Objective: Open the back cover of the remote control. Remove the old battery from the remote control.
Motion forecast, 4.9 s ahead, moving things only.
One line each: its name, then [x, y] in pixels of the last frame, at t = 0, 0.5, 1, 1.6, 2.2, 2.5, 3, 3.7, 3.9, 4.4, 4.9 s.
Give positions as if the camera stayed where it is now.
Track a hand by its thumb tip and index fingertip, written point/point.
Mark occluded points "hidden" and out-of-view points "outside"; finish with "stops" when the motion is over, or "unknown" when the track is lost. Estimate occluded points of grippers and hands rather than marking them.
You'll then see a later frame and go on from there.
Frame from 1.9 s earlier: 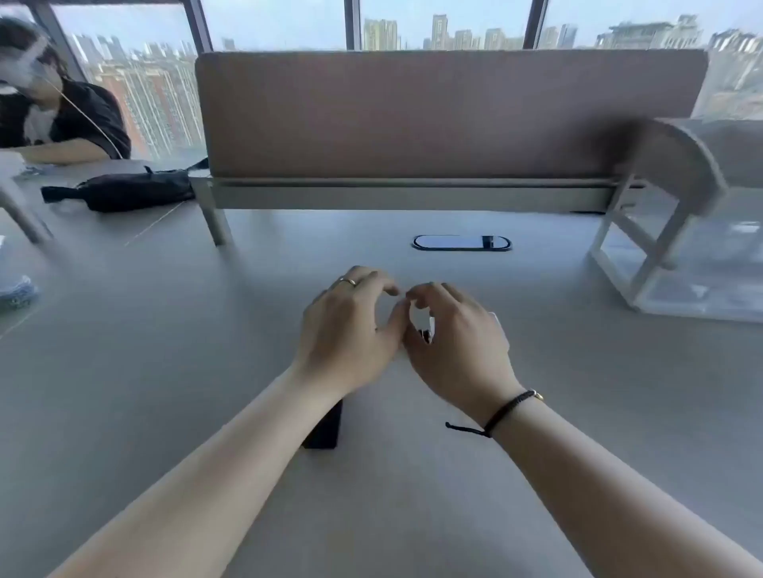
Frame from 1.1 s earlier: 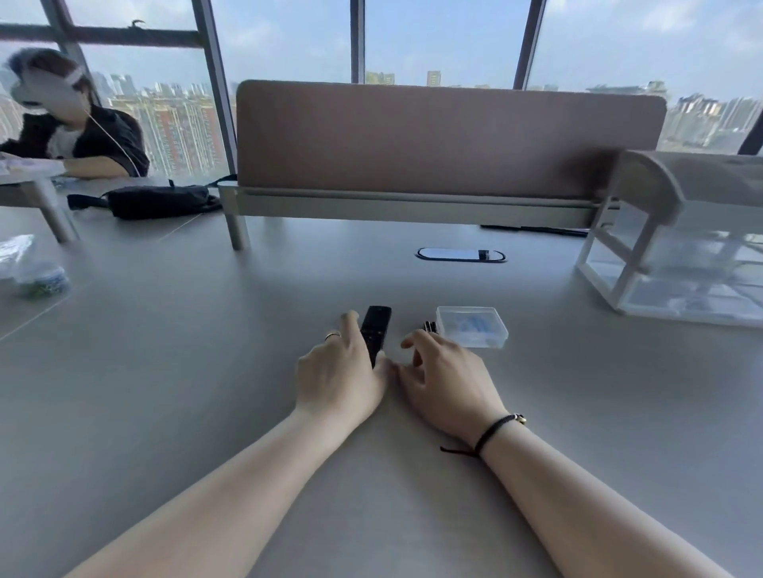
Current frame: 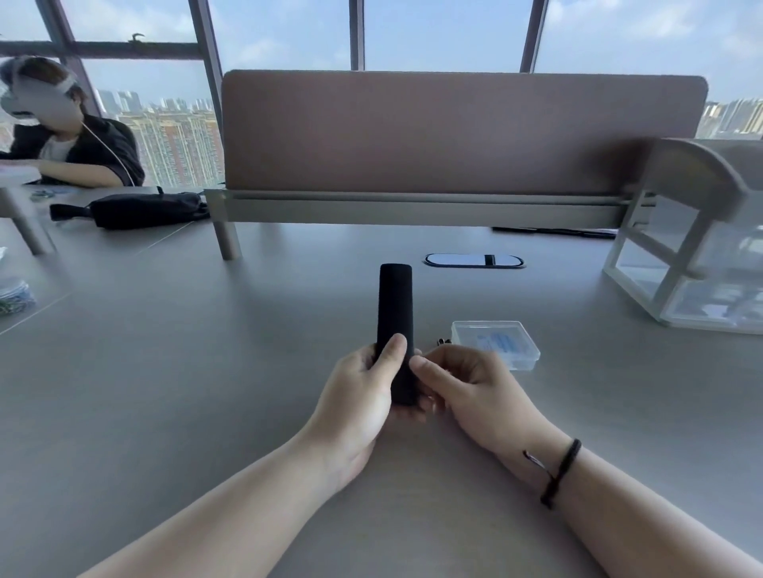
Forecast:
black remote control: [396, 334] [403, 339] [402, 333] [411, 312] [315, 306] [351, 305] [397, 335] [404, 337] [403, 342] [411, 341] [369, 328]
black battery cover: [403, 384] [409, 392] [411, 390] [413, 366] [388, 394] [328, 381] stops
purple and silver battery: hidden hidden hidden hidden hidden hidden [409, 370] [411, 372] [409, 376] [413, 375] [412, 421]
purple and silver battery: hidden hidden hidden hidden [341, 340] [368, 357] [398, 371] [400, 371] [399, 374] [382, 368] [368, 363]
left hand: [404, 335]/[427, 367] [405, 339]/[423, 382] [409, 342]/[428, 361] [413, 334]/[437, 329] [323, 315]/[342, 319] [367, 314]/[383, 324] [387, 322]/[439, 349] [380, 314]/[444, 349] [386, 319]/[440, 349] [404, 337]/[428, 360] [360, 315]/[384, 334]
right hand: [411, 357]/[422, 395] [410, 358]/[417, 373] [408, 363]/[395, 354] [406, 368]/[414, 336] [402, 380]/[404, 363] [402, 391]/[389, 379] [407, 385]/[414, 363] [401, 392]/[406, 358] [398, 396]/[406, 364] [403, 379]/[429, 376] [404, 395]/[414, 396]

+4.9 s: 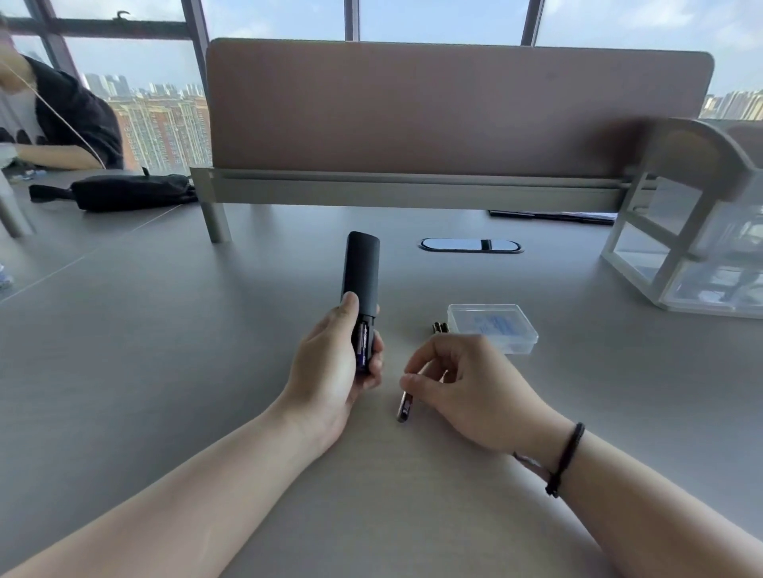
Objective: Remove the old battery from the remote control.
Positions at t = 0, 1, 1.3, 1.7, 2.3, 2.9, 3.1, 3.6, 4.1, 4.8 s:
black remote control: [361, 304] [399, 312] [403, 313] [406, 313] [408, 314] [400, 312] [384, 311] [384, 305] [362, 298] [358, 295]
purple and silver battery: [407, 404] [390, 422] [390, 422] [390, 422] [390, 422] [390, 422] [390, 422] [390, 422] [390, 422] [400, 418]
purple and silver battery: [361, 346] [393, 354] [396, 357] [396, 359] [394, 359] [393, 344] [389, 344] [401, 343] [392, 442] [388, 408]
left hand: [352, 295]/[378, 316] [385, 302]/[419, 341] [389, 306]/[418, 352] [395, 308]/[417, 347] [383, 296]/[430, 357] [388, 304]/[417, 351] [373, 294]/[405, 326] [374, 293]/[403, 329] [347, 279]/[382, 304] [344, 279]/[379, 314]
right hand: [398, 378]/[408, 379] [395, 379]/[396, 347] [400, 381]/[399, 349] [392, 383]/[397, 351] [400, 383]/[397, 376] [408, 381]/[395, 384] [416, 369]/[392, 368] [410, 361]/[415, 361] [409, 449]/[407, 438] [371, 409]/[387, 388]

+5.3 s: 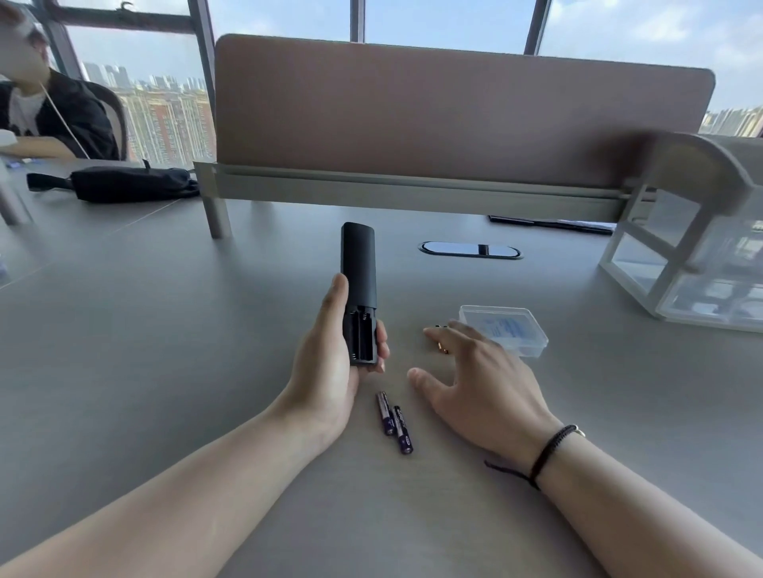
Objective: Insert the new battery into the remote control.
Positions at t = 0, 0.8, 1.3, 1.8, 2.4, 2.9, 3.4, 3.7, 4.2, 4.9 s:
black remote control: [360, 294] [366, 296] [364, 295] [367, 293] [382, 295] [383, 293] [390, 294] [400, 299] [387, 298] [368, 304]
black and gold battery: [441, 346] [428, 364] [433, 360] [437, 340] [435, 330] [437, 342] [395, 335] [389, 338] [380, 343] [370, 348]
black and gold battery: [442, 346] [435, 358] [441, 358] [439, 321] [473, 366] [460, 371] [410, 398] [408, 401] [418, 396] [455, 359]
left hand: [349, 278]/[379, 304] [351, 278]/[382, 303] [345, 277]/[382, 302] [344, 280]/[392, 314] [414, 318]/[399, 315] [419, 315]/[400, 320] [390, 290]/[405, 324] [419, 319]/[417, 332] [399, 322]/[404, 324] [373, 303]/[389, 306]
right hand: [412, 365]/[424, 326] [428, 365]/[442, 372] [424, 360]/[429, 353] [437, 330]/[424, 318] [435, 315]/[426, 340] [432, 314]/[435, 354] [392, 338]/[377, 331] [391, 341]/[380, 348] [384, 349]/[401, 315] [433, 319]/[457, 323]

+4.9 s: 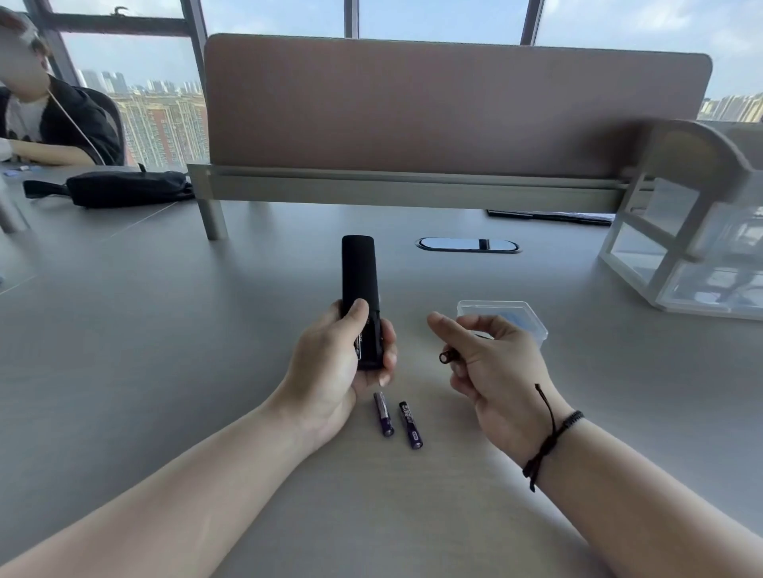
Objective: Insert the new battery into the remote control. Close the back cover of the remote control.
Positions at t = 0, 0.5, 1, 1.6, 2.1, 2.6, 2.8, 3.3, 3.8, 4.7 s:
black remote control: [362, 301] [365, 299] [374, 298] [378, 300] [376, 302] [369, 305] [372, 305] [373, 296] [388, 292] [350, 318]
black and gold battery: [359, 346] [361, 340] [369, 350] [374, 337] [372, 338] [370, 354] [372, 350] [376, 339] [382, 331] hidden
black and gold battery: [449, 355] [422, 347] [397, 340] [406, 358] [411, 329] [393, 347] [385, 354] [391, 343] [395, 331] hidden
left hand: [367, 300]/[384, 303] [355, 287]/[387, 306] [385, 322]/[399, 316] [394, 339]/[401, 321] [394, 334]/[403, 316] [381, 324]/[396, 311] [382, 320]/[400, 307] [390, 322]/[407, 300] [405, 335]/[419, 325] [363, 334]/[309, 338]
right hand: [428, 315]/[453, 318] [412, 331]/[424, 338] [394, 344]/[412, 349] [396, 351]/[404, 333] [409, 330]/[413, 334] [389, 359]/[380, 336] [382, 365]/[372, 341] [386, 366]/[426, 353] [390, 364]/[436, 346] [401, 346]/[420, 358]

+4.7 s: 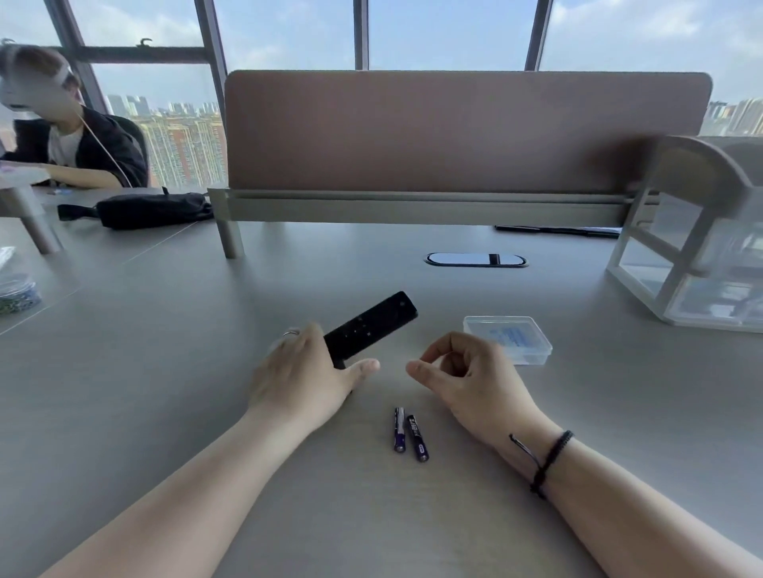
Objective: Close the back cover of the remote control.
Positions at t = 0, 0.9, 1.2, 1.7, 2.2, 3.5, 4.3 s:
black remote control: [360, 334] [316, 289] [315, 289] [335, 302] [350, 305] [367, 315] [371, 313]
black battery cover: hidden [387, 332] [410, 338] [407, 334] [409, 338] [406, 353] [408, 346]
black and gold battery: hidden hidden [345, 326] [374, 340] [378, 325] hidden hidden
black and gold battery: hidden hidden [352, 326] [381, 332] [383, 316] hidden hidden
left hand: [373, 350]/[321, 353] [388, 335]/[348, 326] [399, 328]/[362, 329] [365, 289]/[394, 327] [423, 335]/[413, 333] [406, 317]/[412, 340] [404, 320]/[413, 344]
right hand: [408, 362]/[426, 372] [389, 358]/[399, 364] [408, 349]/[421, 371] [420, 343]/[403, 332] [420, 342]/[411, 327] [408, 348]/[413, 344] [415, 351]/[407, 339]

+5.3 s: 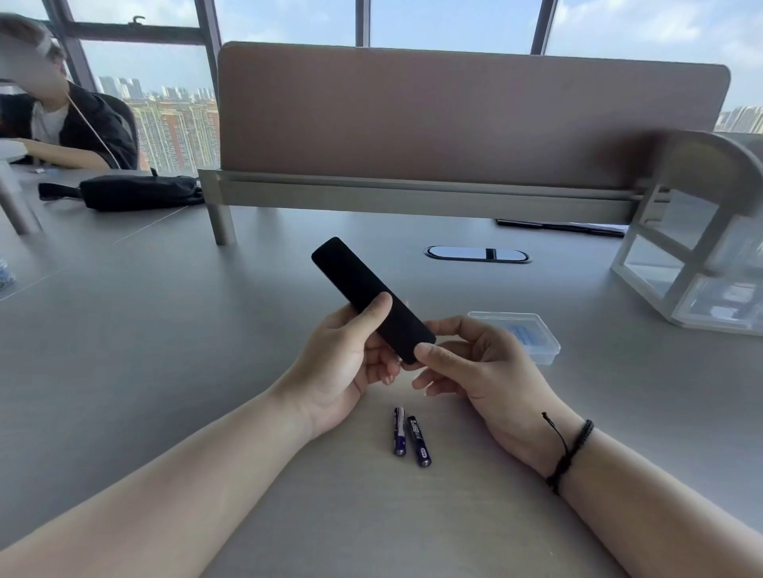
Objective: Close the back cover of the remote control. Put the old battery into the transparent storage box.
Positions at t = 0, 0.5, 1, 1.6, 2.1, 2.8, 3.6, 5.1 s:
black remote control: [374, 300] [390, 305] [400, 295] [342, 311] [373, 317] [388, 327] [395, 333] [408, 343]
black battery cover: [412, 340] [424, 350] [434, 342] hidden hidden hidden hidden hidden
left hand: [390, 298]/[410, 315] [412, 324]/[424, 340] [423, 324]/[430, 317] [359, 325]/[344, 322] [379, 313]/[388, 321] [390, 322]/[395, 338] [401, 313]/[409, 351] [414, 316]/[414, 365]
right hand: [414, 348]/[415, 337] [405, 366]/[410, 333] [413, 340]/[406, 340] [385, 460]/[382, 377] [404, 371]/[408, 346] [399, 378]/[403, 313] [413, 348]/[414, 334] [443, 314]/[428, 344]

